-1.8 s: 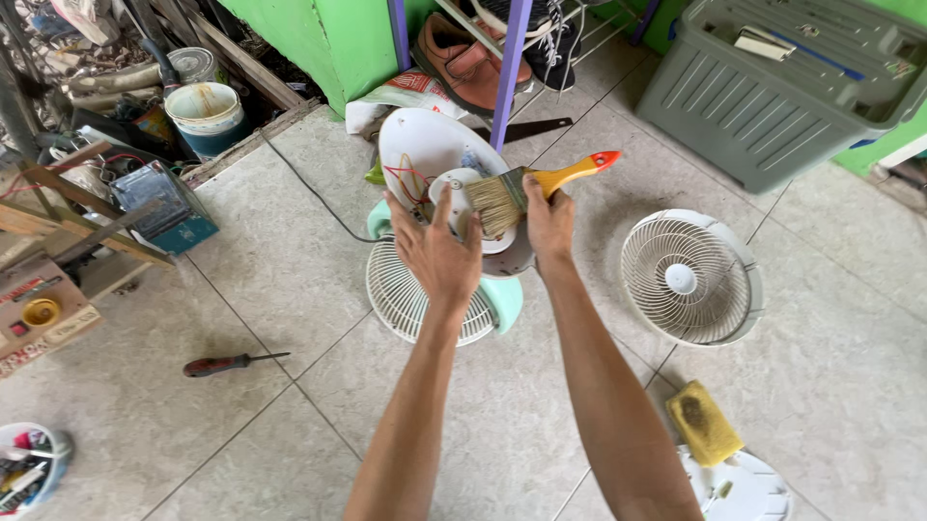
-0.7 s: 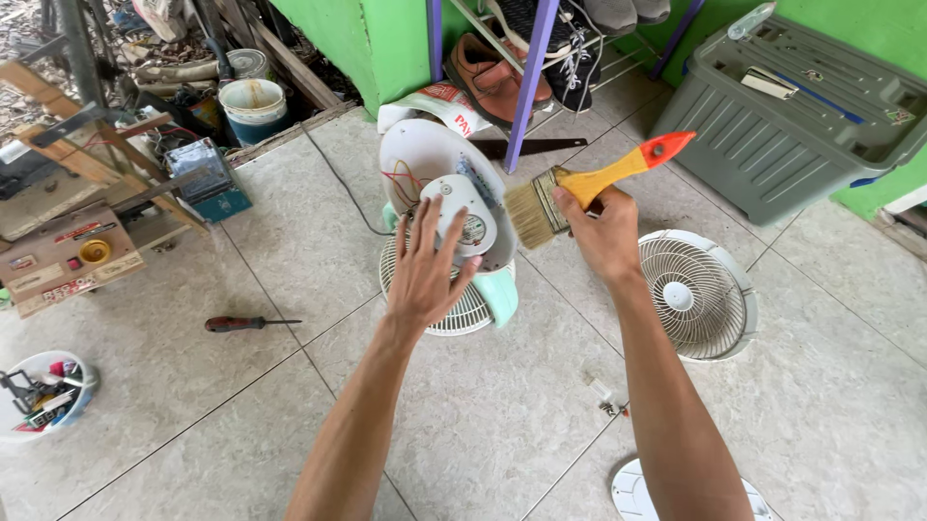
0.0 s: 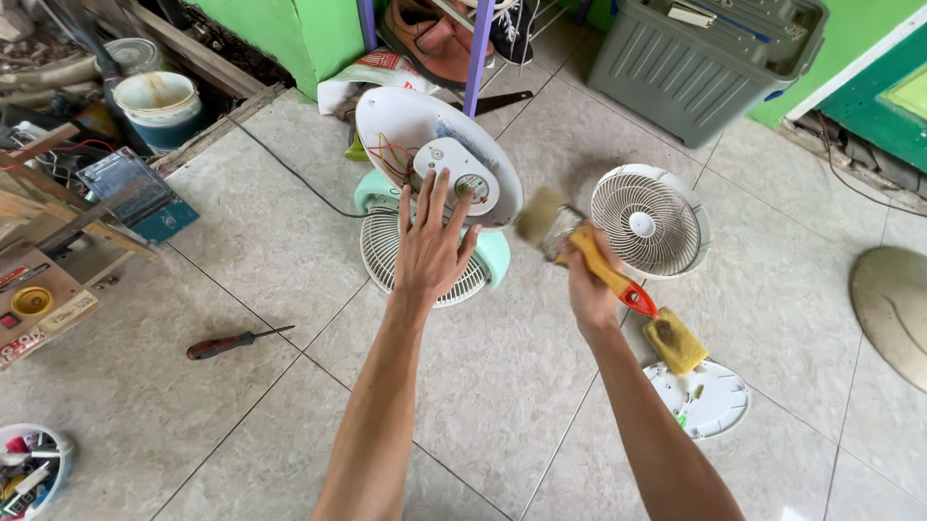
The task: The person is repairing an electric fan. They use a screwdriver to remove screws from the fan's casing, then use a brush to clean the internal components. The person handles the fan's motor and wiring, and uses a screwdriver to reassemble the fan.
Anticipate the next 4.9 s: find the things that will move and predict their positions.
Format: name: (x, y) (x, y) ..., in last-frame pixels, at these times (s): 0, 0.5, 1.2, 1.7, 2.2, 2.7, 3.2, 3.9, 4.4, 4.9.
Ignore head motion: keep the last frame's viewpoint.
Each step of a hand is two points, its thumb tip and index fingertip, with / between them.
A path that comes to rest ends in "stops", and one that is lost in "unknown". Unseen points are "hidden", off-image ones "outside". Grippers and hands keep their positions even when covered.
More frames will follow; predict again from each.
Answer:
paintbrush with yellow and red handle: (582, 243) (580, 252) (573, 154) (511, 127) (490, 108) (500, 104) (489, 106) (414, 82) (393, 100) (412, 113)
white and mint electric fan body: (435, 198) (428, 194) (419, 191) (422, 192) (421, 191) (418, 186) (414, 185) (394, 190) (397, 182) (403, 182)
left hand: (475, 229)/(466, 193) (481, 225)/(468, 187) (477, 228)/(466, 186) (480, 226)/(465, 185) (469, 196)/(452, 166) (471, 205)/(451, 167) (465, 202)/(446, 166) (383, 159)/(343, 120) (378, 156)/(343, 124) (385, 158)/(347, 124)
right hand: (562, 243)/(567, 232) (559, 243)/(573, 223) (542, 165)/(552, 148) (493, 140)/(509, 128) (480, 129)/(508, 129) (492, 123)/(524, 125) (481, 128)/(505, 121) (396, 104)/(406, 93) (378, 111)/(392, 99) (394, 131)/(405, 115)

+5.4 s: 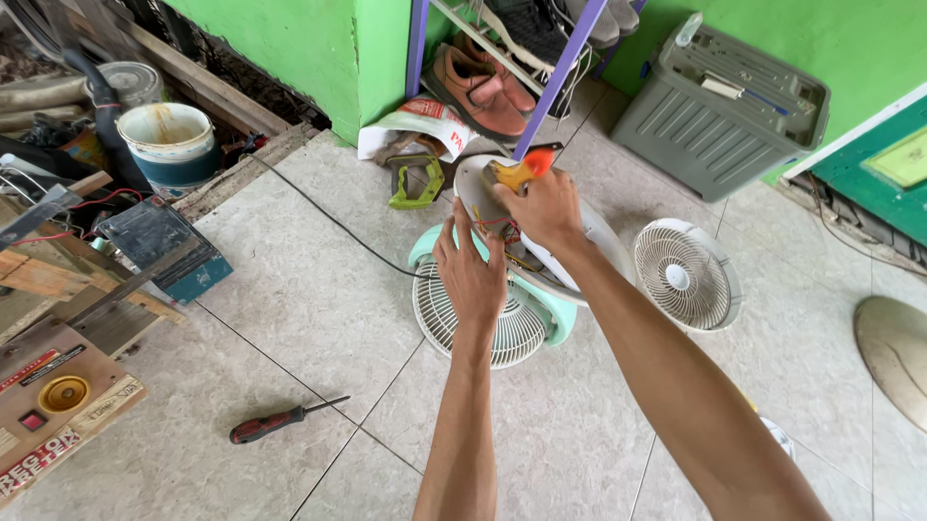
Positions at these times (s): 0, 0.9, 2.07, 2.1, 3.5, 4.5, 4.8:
paintbrush with yellow and red handle: (519, 172) (623, 172) (638, 228) (642, 231) (682, 370) (775, 376) (775, 376)
white and mint electric fan body: (519, 260) (521, 264) (515, 262) (515, 264) (515, 283) stops
left hand: (493, 235)/(456, 199) (499, 238)/(463, 205) (586, 286)/(571, 229) (586, 285)/(571, 229) (685, 393)/(669, 390) (732, 427)/(717, 391) (715, 403)/(695, 372)
right hand: (495, 190)/(508, 175) (595, 182)/(607, 176) (627, 243)/(634, 249) (631, 245)/(639, 254) (715, 449)/(709, 434) (782, 418)/(792, 419) (732, 430)/(784, 399)

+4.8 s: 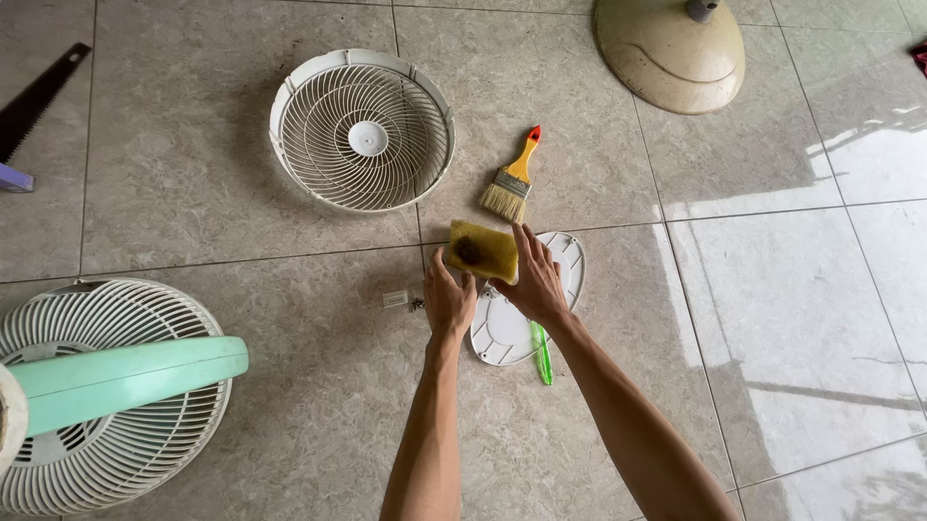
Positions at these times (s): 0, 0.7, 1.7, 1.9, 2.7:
dirty yellow sponge: (482, 252) (497, 273) (242, 241) (166, 266) outside
white and mint electric fan body: (94, 391) (94, 391) (94, 391) (14, 372) (49, 367)
left hand: (469, 269)/(437, 247) (464, 286)/(465, 287) (27, 411)/(20, 390) outside outside
right hand: (493, 288)/(518, 225) (498, 342)/(519, 269) (194, 408)/(135, 316) (97, 449)/outside outside

